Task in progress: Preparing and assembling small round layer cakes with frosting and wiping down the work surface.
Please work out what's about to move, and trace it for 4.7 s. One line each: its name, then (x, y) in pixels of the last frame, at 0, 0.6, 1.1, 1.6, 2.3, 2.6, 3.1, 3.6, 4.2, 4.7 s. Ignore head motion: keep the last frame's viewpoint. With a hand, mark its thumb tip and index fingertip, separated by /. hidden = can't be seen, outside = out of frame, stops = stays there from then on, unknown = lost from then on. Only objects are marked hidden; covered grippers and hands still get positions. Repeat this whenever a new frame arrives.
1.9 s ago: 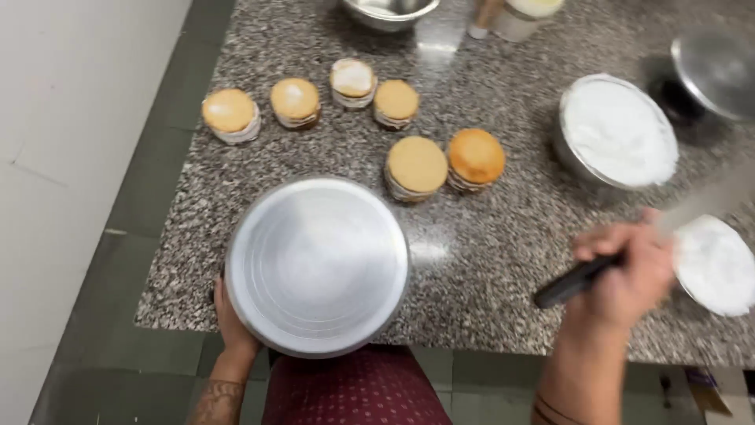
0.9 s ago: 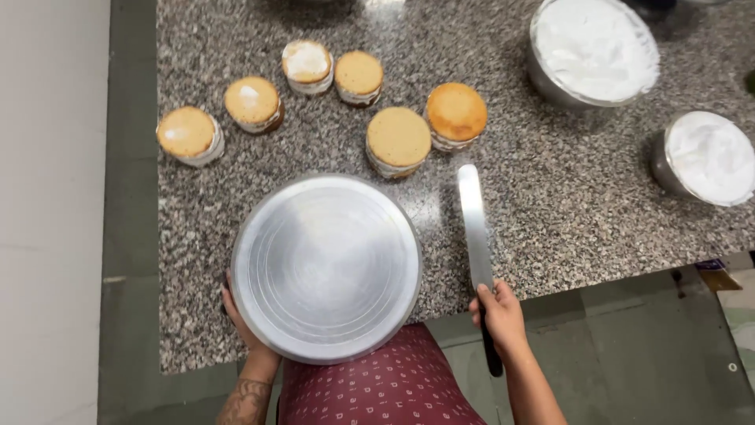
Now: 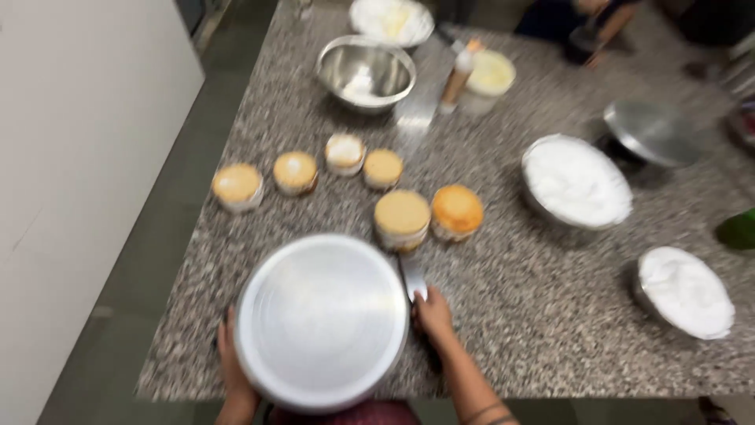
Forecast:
long metal spatula with black handle: (416, 289) (417, 284) (436, 276) (405, 358) (375, 389) (383, 398) (397, 417) (393, 424) outside outside
round metal cake turntable: (321, 321) (321, 321) (321, 321) (321, 321) (321, 321) (321, 321) (321, 321) (321, 321) (321, 321) (339, 304)
large pale-topped layer cake: (402, 220) (399, 221) (411, 202) (363, 273) (317, 301) (324, 301) (330, 304) (328, 302) (330, 305) (340, 292)
left hand: (278, 337)/(260, 310) (280, 334)/(265, 305) (281, 341)/(262, 311) (201, 331)/(196, 316) (256, 350)/(300, 336) (256, 341)/(302, 331) (259, 384)/(302, 374) (271, 388)/(300, 374) (277, 396)/(288, 375) (279, 271)/(287, 270)
right hand: (416, 292)/(417, 295) (418, 293)/(416, 297) (436, 290)/(435, 292) (413, 380)/(411, 380) (381, 407)/(378, 408) (390, 421)/outside outside outside outside outside

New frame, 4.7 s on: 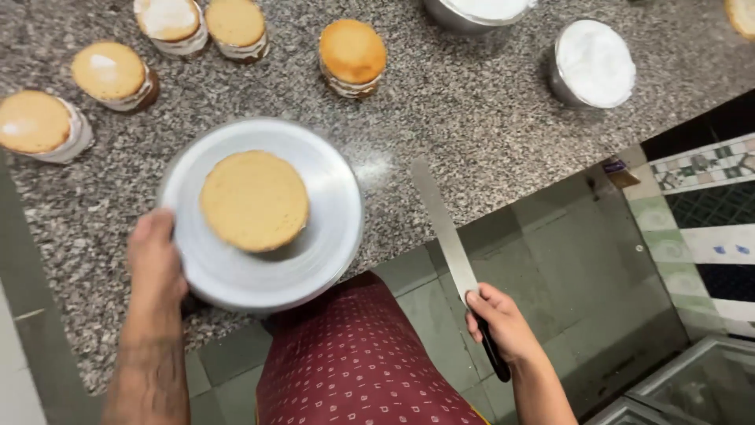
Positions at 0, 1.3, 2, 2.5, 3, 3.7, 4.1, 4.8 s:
long metal spatula with black handle: (461, 269) (406, 263) (363, 286) (362, 292) (451, 253) (388, 212) stops
round metal cake turntable: (261, 215) (284, 202) (289, 201) (275, 207) stops
large pale-topped layer cake: (255, 202) (281, 193) (273, 192) (271, 199) (271, 199) (271, 199) (261, 201) (271, 201)
left hand: (164, 212)/(175, 206) (260, 290)/(269, 287) (271, 298)/(285, 294) (283, 276)/(169, 249) (280, 253)/(172, 202) (173, 194)/(195, 143) (181, 194)/(220, 147) (172, 200)/(215, 151)
right hand: (469, 295)/(466, 303) (426, 291)/(421, 283) (380, 301)/(375, 293) (372, 303)/(369, 300) (457, 282)/(451, 277) (384, 203)/(384, 176) (234, 290)/(214, 211) (319, 200)/(313, 140)

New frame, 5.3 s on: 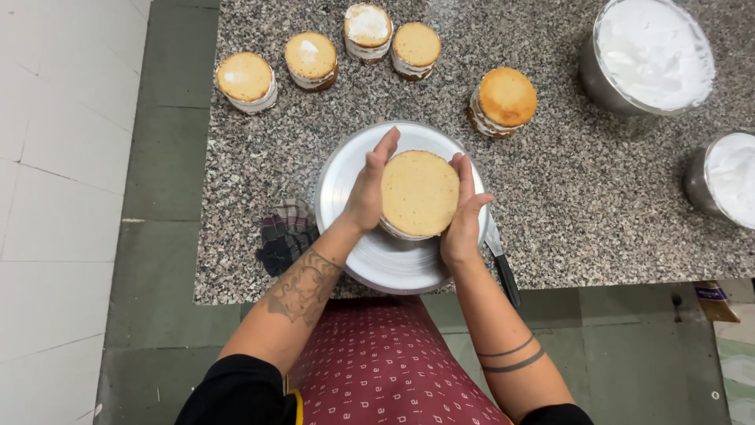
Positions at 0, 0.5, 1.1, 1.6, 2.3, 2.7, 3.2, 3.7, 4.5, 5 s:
long metal spatula with black handle: (495, 244) (495, 244) (495, 244) (495, 244) (495, 244) (495, 244) (495, 244) (495, 244) (495, 244) (518, 241)
left hand: (365, 153)/(391, 128) (333, 137)/(368, 111) (357, 171)/(389, 146) (355, 165)/(386, 140) (362, 163)/(389, 138) (360, 157)/(387, 129) (340, 175)/(361, 144) (359, 170)/(371, 132) (296, 155)/(335, 116) (273, 137)/(372, 115)
right hand: (490, 196)/(464, 156) (504, 202)/(474, 163) (486, 207)/(458, 168) (498, 204)/(471, 165) (491, 190)/(464, 144) (493, 192)/(465, 150) (514, 199)/(489, 156) (500, 181)/(483, 137) (496, 214)/(517, 188) (514, 261)/(516, 251)

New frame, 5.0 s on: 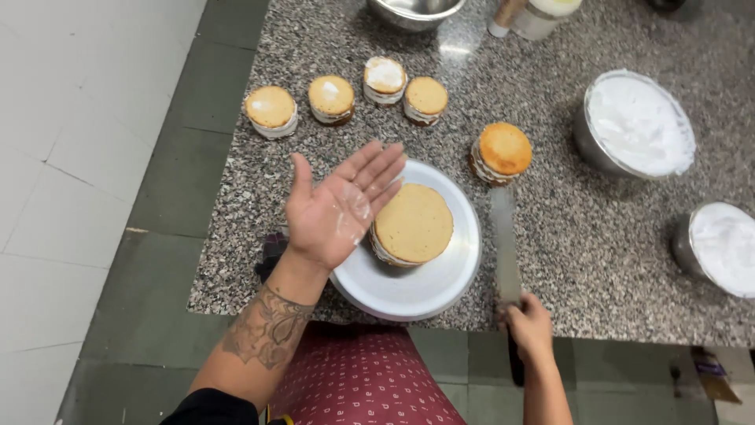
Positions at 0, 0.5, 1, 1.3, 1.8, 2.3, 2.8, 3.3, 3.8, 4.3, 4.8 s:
long metal spatula with black handle: (508, 281) (472, 278) (410, 254) (378, 231) (399, 245) (389, 248) (468, 316) outside outside outside outside
dark checked cloth: (271, 255) (271, 255) (271, 255) (271, 255) (271, 255) (271, 255) (300, 244) (350, 324) (489, 304) (696, 308) outside
left hand: (292, 151)/(380, 143) (390, 157)/(481, 172) (302, 205)/(318, 171) (283, 257)/(295, 246) (338, 273)/(346, 272) (327, 268)/(337, 272) (315, 260)/(307, 221) (362, 338)/(369, 309) (508, 302)/(494, 275) (712, 327)/(705, 298) outside
right hand: (505, 304)/(508, 295) (449, 303)/(458, 309) (471, 297)/(466, 280) (460, 295)/(453, 262) (463, 313)/(455, 280) (461, 323)/(456, 287) (490, 371)/(493, 354) (520, 391)/(516, 381) outside outside outside

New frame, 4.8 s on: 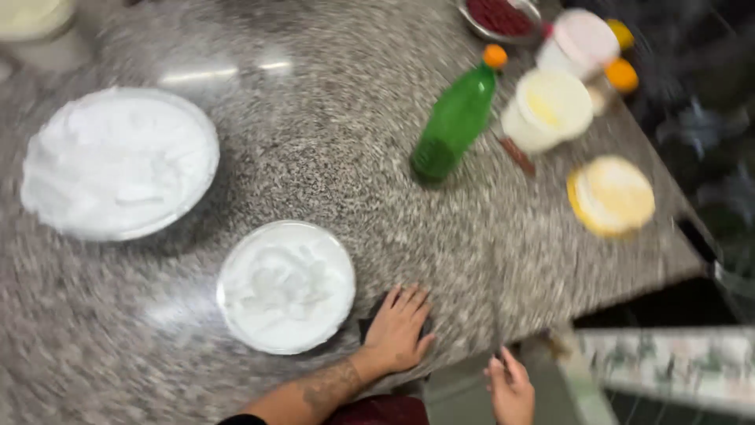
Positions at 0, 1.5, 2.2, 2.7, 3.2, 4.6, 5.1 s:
long metal spatula with black handle: (497, 331) hidden hidden (347, 300) outside outside (54, 326)
dark checked cloth: (392, 321) outside (17, 321) (32, 394) outside outside outside
left hand: (430, 338)/(426, 301) outside (98, 278)/(45, 261) (106, 391)/(72, 353) outside outside outside

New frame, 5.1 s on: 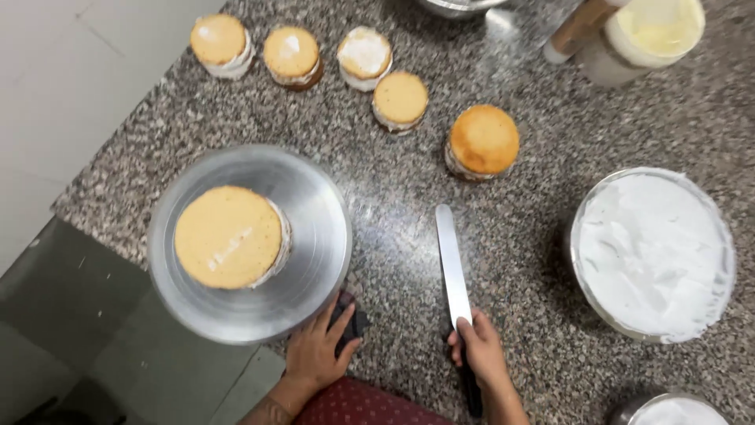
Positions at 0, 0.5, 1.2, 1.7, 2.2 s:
long metal spatula with black handle: (458, 301) (411, 220) (482, 424) outside outside
dark checked cloth: (344, 322) (353, 310) (427, 228) (367, 270) (414, 399)
left hand: (355, 343)/(349, 306) (374, 311)/(347, 272) (454, 269)/(457, 252) (392, 286)/(383, 250) outside/(431, 421)
right hand: (461, 321)/(459, 316) (427, 245)/(431, 217) outside outside outside

